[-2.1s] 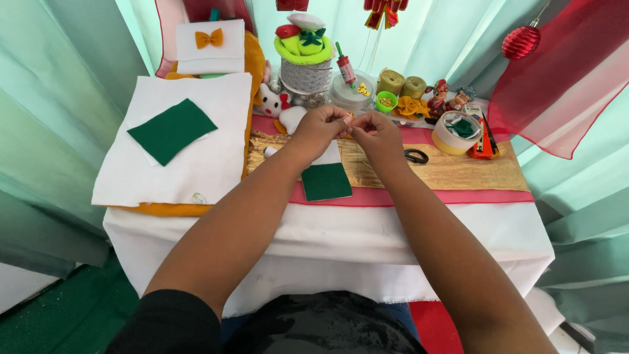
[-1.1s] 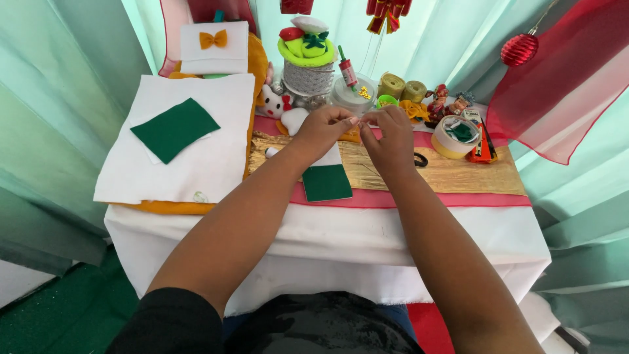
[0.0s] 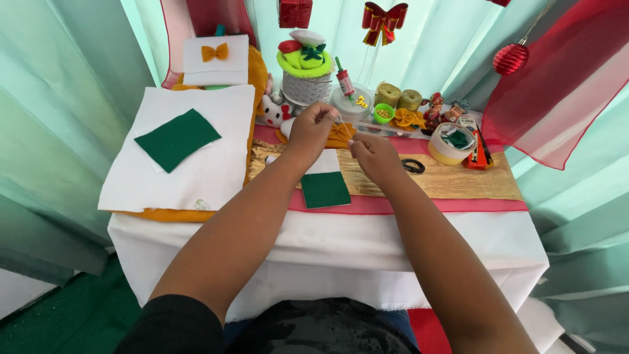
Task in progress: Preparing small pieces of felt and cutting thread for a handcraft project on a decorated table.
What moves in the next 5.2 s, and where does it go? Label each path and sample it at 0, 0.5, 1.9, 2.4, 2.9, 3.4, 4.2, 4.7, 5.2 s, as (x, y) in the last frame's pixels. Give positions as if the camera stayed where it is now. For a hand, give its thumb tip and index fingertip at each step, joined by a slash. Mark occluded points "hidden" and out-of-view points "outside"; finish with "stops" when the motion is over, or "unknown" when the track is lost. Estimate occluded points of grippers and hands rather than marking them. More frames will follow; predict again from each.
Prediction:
left hand: (332, 113)/(338, 115) (331, 112)/(336, 114) (344, 119)/(347, 123) (341, 118)/(344, 122) (340, 117)/(345, 122) (337, 120)/(333, 113) (355, 122)/(355, 123) stops
right hand: (352, 144)/(352, 154) (350, 152)/(346, 159) (348, 133)/(348, 130) (351, 135)/(351, 134) (353, 137)/(349, 135) (355, 133)/(352, 134) (350, 133)/(348, 131) (356, 129)/(350, 132) (355, 130)/(352, 132)

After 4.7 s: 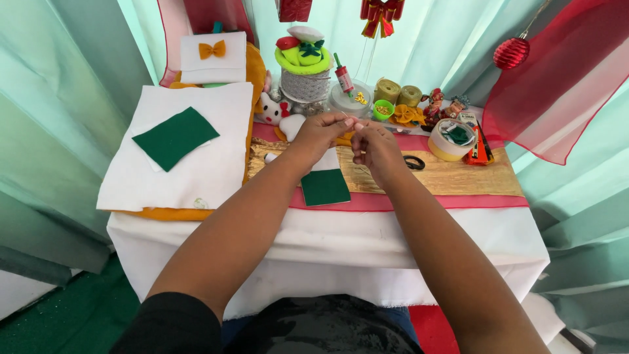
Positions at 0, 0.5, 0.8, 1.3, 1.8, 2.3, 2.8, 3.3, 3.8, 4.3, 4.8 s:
left hand: (355, 119)/(355, 118) (354, 121)/(353, 121) (351, 115)/(351, 115) (344, 114)/(347, 114) (355, 134)/(357, 130) (351, 128)/(353, 126) (350, 123)/(352, 121) (348, 122)/(350, 121) (349, 124)/(350, 122) (342, 123)/(341, 107) (350, 125)/(353, 121)
right hand: (355, 125)/(350, 128) (355, 127)/(352, 129) (352, 132)/(349, 134) (352, 136)/(352, 139) (370, 118)/(369, 128) (371, 118)/(373, 115) (355, 128)/(357, 124) (350, 130)/(353, 125) (350, 132)/(352, 127) (349, 134)/(348, 127) (354, 125)/(358, 123)

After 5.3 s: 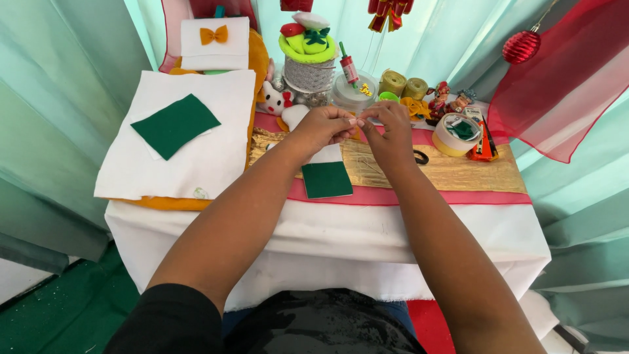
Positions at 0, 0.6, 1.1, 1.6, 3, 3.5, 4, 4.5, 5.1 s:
left hand: (356, 121)/(357, 120) (348, 116)/(352, 120) (341, 107)/(346, 112) (339, 105)/(343, 110) (348, 120)/(353, 122) (344, 116)/(350, 117) (344, 114)/(348, 117) (344, 114)/(349, 117) (353, 114)/(360, 130)
right hand: (358, 120)/(361, 118) (357, 129)/(356, 110) (376, 129)/(365, 129) (381, 126)/(370, 125) (359, 124)/(357, 119) (358, 128)/(356, 125) (354, 135)/(353, 133) (365, 132)/(357, 122) (355, 121)/(356, 115)

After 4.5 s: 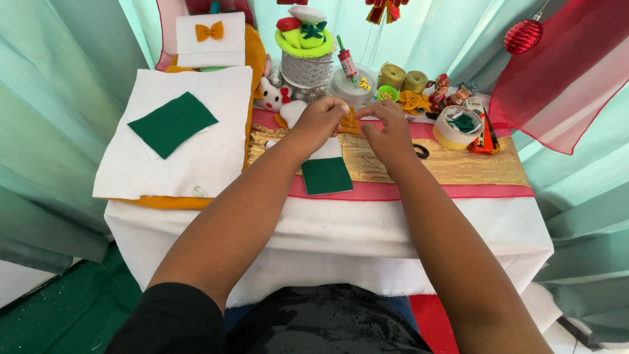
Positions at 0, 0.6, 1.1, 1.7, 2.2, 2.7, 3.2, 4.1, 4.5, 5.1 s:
left hand: (343, 109)/(347, 112) (352, 108)/(359, 124) (353, 104)/(352, 117) (345, 102)/(350, 109) (349, 108)/(353, 116) (351, 114)/(353, 120) (350, 111)/(353, 123) (349, 110)/(350, 112) stops
right hand: (365, 126)/(356, 117) (354, 116)/(355, 109) (350, 120)/(349, 112) (353, 116)/(353, 108) (354, 119)/(355, 116) (358, 119)/(358, 115) (355, 124)/(354, 120) (364, 106)/(361, 103) (362, 108)/(357, 106) (364, 114)/(364, 111)

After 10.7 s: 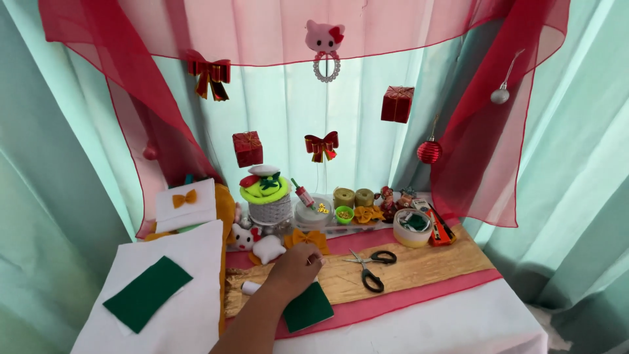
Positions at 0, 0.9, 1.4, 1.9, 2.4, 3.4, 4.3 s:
white thread with sewing needle: (320, 261) (321, 261) (320, 255) (308, 240) (313, 241) (311, 235) (310, 233)
left hand: (323, 258)/(321, 265) (324, 261)/(321, 267) (322, 255)/(320, 263) (305, 237)/(309, 243) (308, 237)/(309, 241) (308, 233)/(309, 230) (305, 227)/(307, 228)
right hand: (599, 185)/(581, 197) (584, 110)/(571, 132) (406, 223)/(406, 214) (312, 243)/(310, 237) (316, 243)/(313, 240) (318, 241)/(312, 236) (316, 235)/(314, 234)

